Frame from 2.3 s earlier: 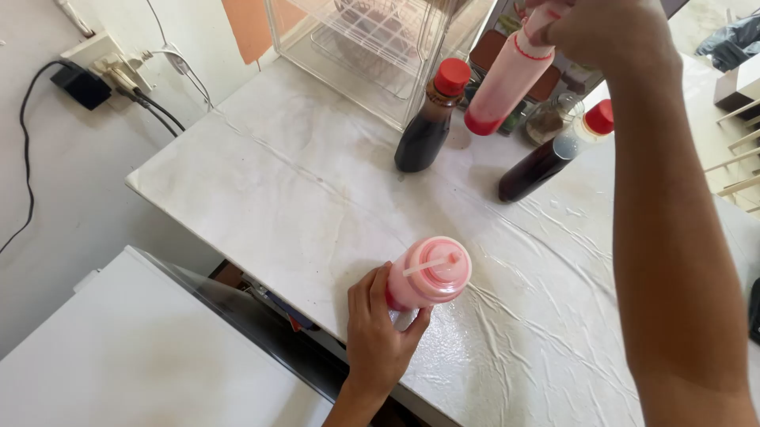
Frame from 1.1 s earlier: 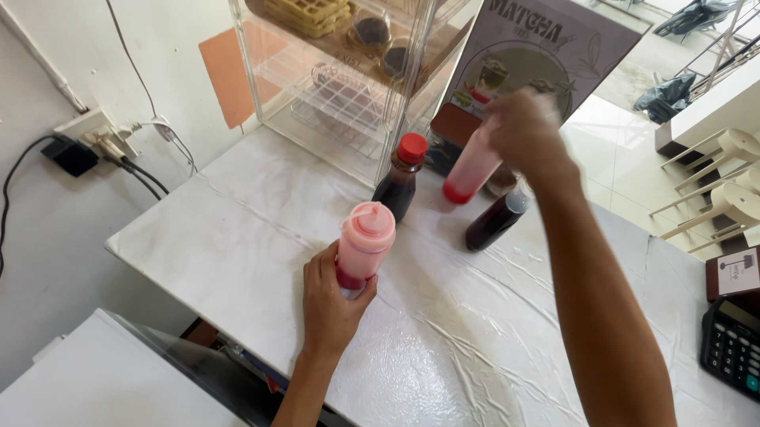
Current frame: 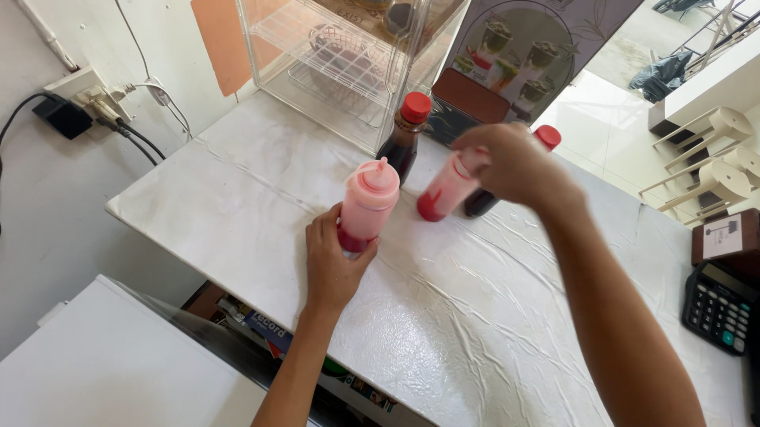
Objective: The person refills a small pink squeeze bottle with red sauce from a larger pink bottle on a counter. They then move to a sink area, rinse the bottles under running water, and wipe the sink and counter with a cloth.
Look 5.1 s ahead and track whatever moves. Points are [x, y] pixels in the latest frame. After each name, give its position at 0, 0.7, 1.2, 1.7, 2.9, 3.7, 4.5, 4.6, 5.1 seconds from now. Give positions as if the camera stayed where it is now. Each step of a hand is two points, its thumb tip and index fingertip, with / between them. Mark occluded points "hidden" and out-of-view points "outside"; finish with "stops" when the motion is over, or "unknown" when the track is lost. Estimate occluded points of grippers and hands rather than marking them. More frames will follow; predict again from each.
large pink squeeze bottle: [366, 210] [406, 243] [515, 263] [545, 248] [540, 230] [553, 235] [569, 243] [568, 243] [565, 249]
small pink bottle: [450, 186] [433, 174] [433, 174] [433, 174] [433, 174] [433, 174] [440, 189] [439, 189] [436, 206]
white bottle cap with red inside: [474, 159] [444, 142] [444, 142] [444, 142] [444, 142] [444, 142] [449, 158] [447, 158] [435, 151]
pink nozzle lid: [376, 180] [412, 203] [506, 207] [535, 214] [524, 202] [531, 203] [539, 215] stops
left hand: [376, 241]/[343, 205] [347, 258]/[358, 214] [343, 254]/[354, 234] [352, 246]/[363, 229] [423, 211]/[403, 163] [523, 199]/[524, 184] [449, 202]/[419, 157] [452, 206]/[420, 157] [447, 208]/[424, 170]
right hand: [478, 169]/[458, 138] [395, 265]/[417, 212] [440, 249]/[453, 221] [461, 251]/[485, 226] [450, 251]/[470, 227] [459, 240]/[483, 217] [463, 244]/[486, 225] [462, 245]/[485, 226] [469, 248]/[493, 227]

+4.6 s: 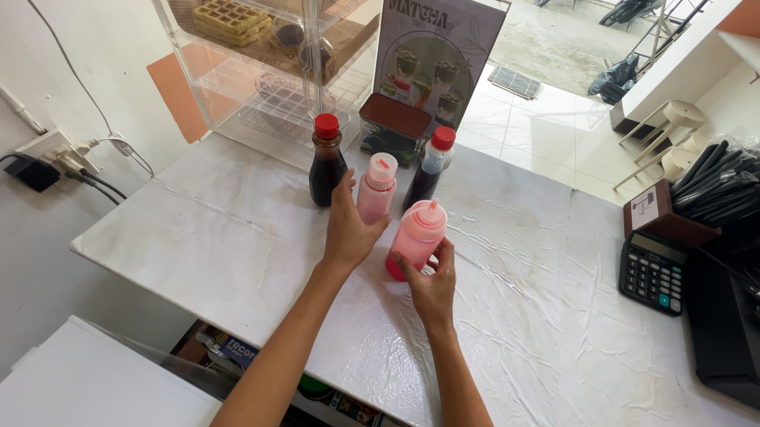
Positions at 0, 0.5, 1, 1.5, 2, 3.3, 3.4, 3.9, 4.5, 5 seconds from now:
large pink squeeze bottle: [414, 243] [417, 249] [409, 247] [406, 250] [392, 216] [392, 216] [392, 216] [414, 237] [418, 281] [428, 273]
small pink bottle: [374, 199] [368, 216] [372, 232] [370, 228] [396, 276] [377, 207] [362, 218] stops
white bottle cap with red inside: [381, 168] [364, 163] [381, 174] [378, 177] [414, 225] [377, 175] [368, 185] stops
pink nozzle lid: [427, 217] [434, 220] [425, 199] [424, 224] [417, 202] [417, 202] [417, 202] [424, 220] [431, 265] [436, 253]
left hand: [388, 216]/[350, 170] [376, 217]/[359, 182] [371, 227]/[367, 190] [374, 235]/[363, 190] [392, 292]/[399, 235] [394, 212]/[380, 166] [403, 222]/[397, 178] [435, 269]/[432, 222] [436, 263]/[444, 259] [433, 254]/[432, 243]
right hand: [397, 254]/[426, 234] [405, 257]/[435, 235] [434, 244]/[416, 234] [402, 263]/[444, 226] [380, 311]/[413, 262] [416, 295]/[450, 259] [412, 298]/[449, 257] [413, 263]/[437, 228] [404, 307]/[424, 267] [398, 293]/[423, 257]

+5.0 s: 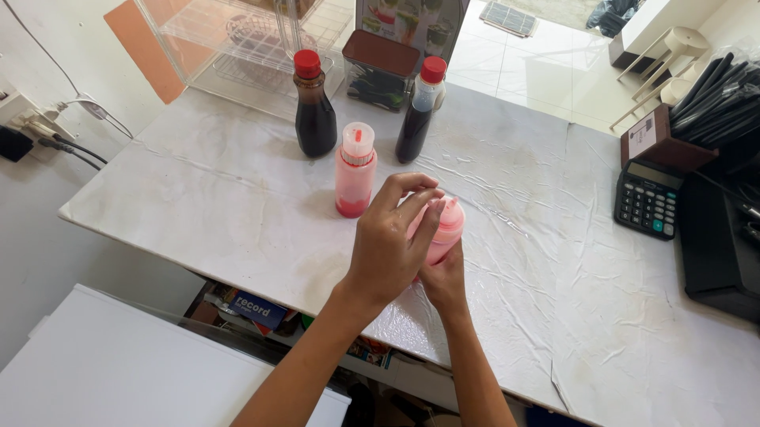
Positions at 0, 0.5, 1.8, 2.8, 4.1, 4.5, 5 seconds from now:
large pink squeeze bottle: [437, 241] [419, 243] [411, 240] [416, 194] [403, 157] stops
small pink bottle: [354, 181] [354, 181] [354, 181] [354, 181] [307, 145] [306, 149] [316, 156]
white bottle cap with red inside: [357, 140] [357, 140] [357, 140] [357, 140] [288, 108] [258, 110] [263, 129]
pink nozzle lid: [445, 215] [436, 223] [424, 208] [429, 168] [397, 122] stops
left hand: [439, 205]/[437, 193] [440, 248]/[427, 189] [450, 218]/[424, 149] [436, 192]/[407, 146] [285, 91]/[293, 102] [313, 114]/[295, 106] [297, 142]/[298, 124]
right hand: [403, 247]/[429, 207] [397, 252]/[418, 213] [376, 253]/[400, 205] [388, 205]/[434, 164] [319, 169]/[348, 123] [318, 173]/[337, 126] [327, 177]/[336, 133]

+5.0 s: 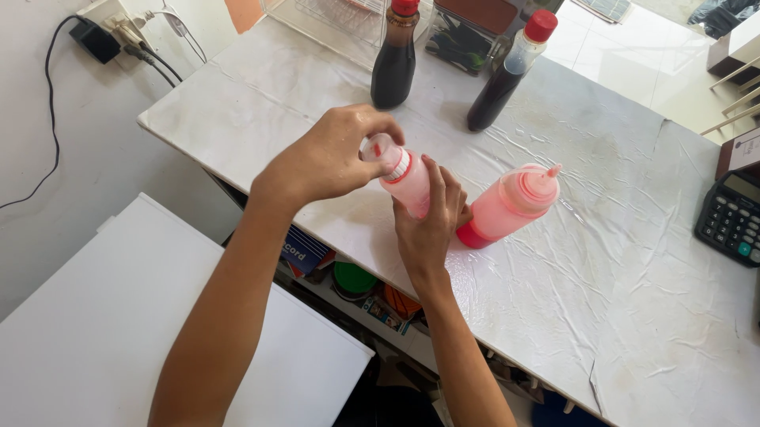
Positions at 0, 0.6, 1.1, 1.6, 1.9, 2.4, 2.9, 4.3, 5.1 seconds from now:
large pink squeeze bottle: [503, 210] [503, 210] [503, 210] [503, 210] [503, 210] [568, 325] [550, 319] [574, 321] [545, 322]
small pink bottle: [411, 186] [425, 183] [430, 174] [463, 208] stops
white bottle cap with red inside: [384, 154] [342, 146] [363, 192] [399, 235] stops
pink nozzle lid: [536, 185] [536, 185] [536, 185] [536, 185] [536, 185] [606, 311] [581, 304] [616, 316] [425, 278]
left hand: [391, 163]/[395, 142] [317, 130]/[341, 137] [369, 212]/[337, 153] [367, 215]/[354, 178] [481, 276]/[496, 249] [577, 279]/[587, 275] [520, 265]/[517, 259] [610, 339]/[637, 230] [444, 299]/[409, 228]
right hand: [394, 198]/[424, 158] [395, 191]/[449, 161] [396, 201]/[456, 168] [490, 304]/[508, 307] [509, 286]/[591, 266] [511, 324]/[567, 284] [491, 318]/[520, 290] [500, 314]/[529, 285] [488, 309]/[506, 301]

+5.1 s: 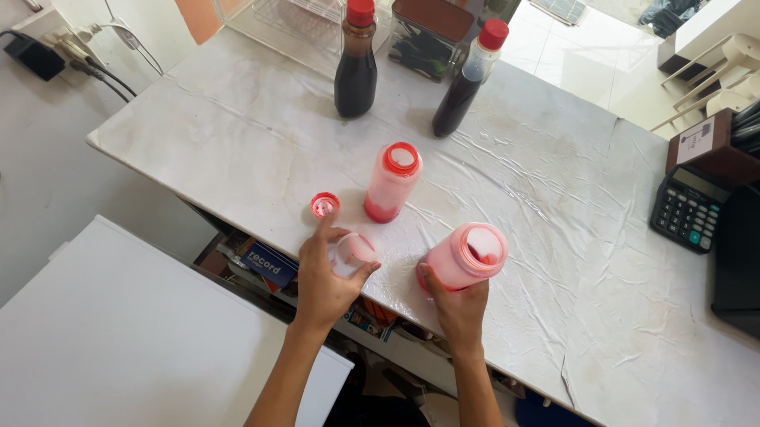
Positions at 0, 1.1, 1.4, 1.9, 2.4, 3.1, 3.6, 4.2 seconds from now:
large pink squeeze bottle: [460, 261] [452, 278] [500, 330] [551, 315] [520, 250] [492, 266] [437, 282] [397, 291]
small pink bottle: [392, 183] [402, 190] [427, 277] [452, 311] [439, 318] [445, 304] [448, 301] [453, 298]
pink nozzle lid: [356, 250] [353, 267] stops
left hand: [379, 266]/[329, 206] [425, 206]/[393, 156] [450, 296]/[428, 249] [466, 328]/[467, 282] [455, 329]/[454, 285] [459, 325]/[455, 272] [456, 322]/[451, 269] [455, 321]/[449, 266]
right hand: [422, 267]/[440, 256] [438, 268]/[483, 240] [463, 296]/[522, 267] [485, 321]/[551, 297] [490, 310]/[547, 280] [494, 302]/[542, 270] [495, 295]/[530, 264] [489, 292]/[518, 262]

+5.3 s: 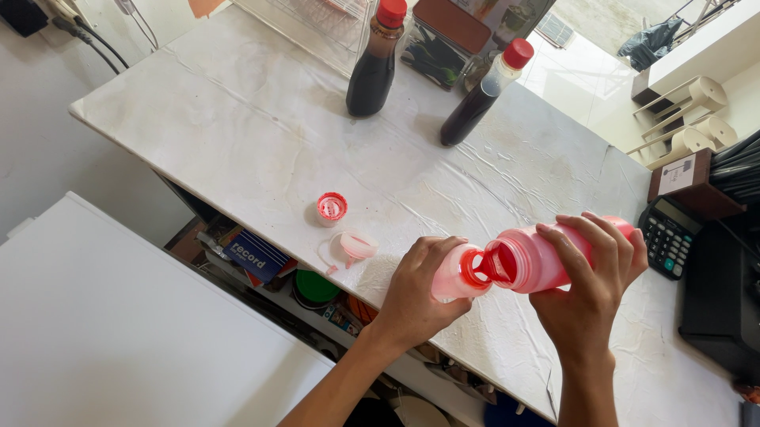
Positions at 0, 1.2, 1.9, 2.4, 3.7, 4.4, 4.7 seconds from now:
large pink squeeze bottle: [558, 254] [569, 240] [577, 234] [574, 230] [546, 218] [541, 217] [531, 219]
small pink bottle: [458, 274] [457, 268] [452, 270] [449, 273] [434, 281] [430, 282] [428, 282]
left hand: [472, 298]/[464, 240] [472, 293]/[459, 232] [465, 296]/[453, 236] [464, 295]/[453, 240] [454, 300]/[440, 247] [450, 302]/[434, 250] [448, 301]/[432, 251]
right hand: [505, 266]/[541, 228] [521, 250]/[542, 218] [520, 247]/[540, 217] [518, 243]/[532, 221] [503, 247]/[480, 227] [500, 246]/[472, 230] [497, 249]/[465, 233]

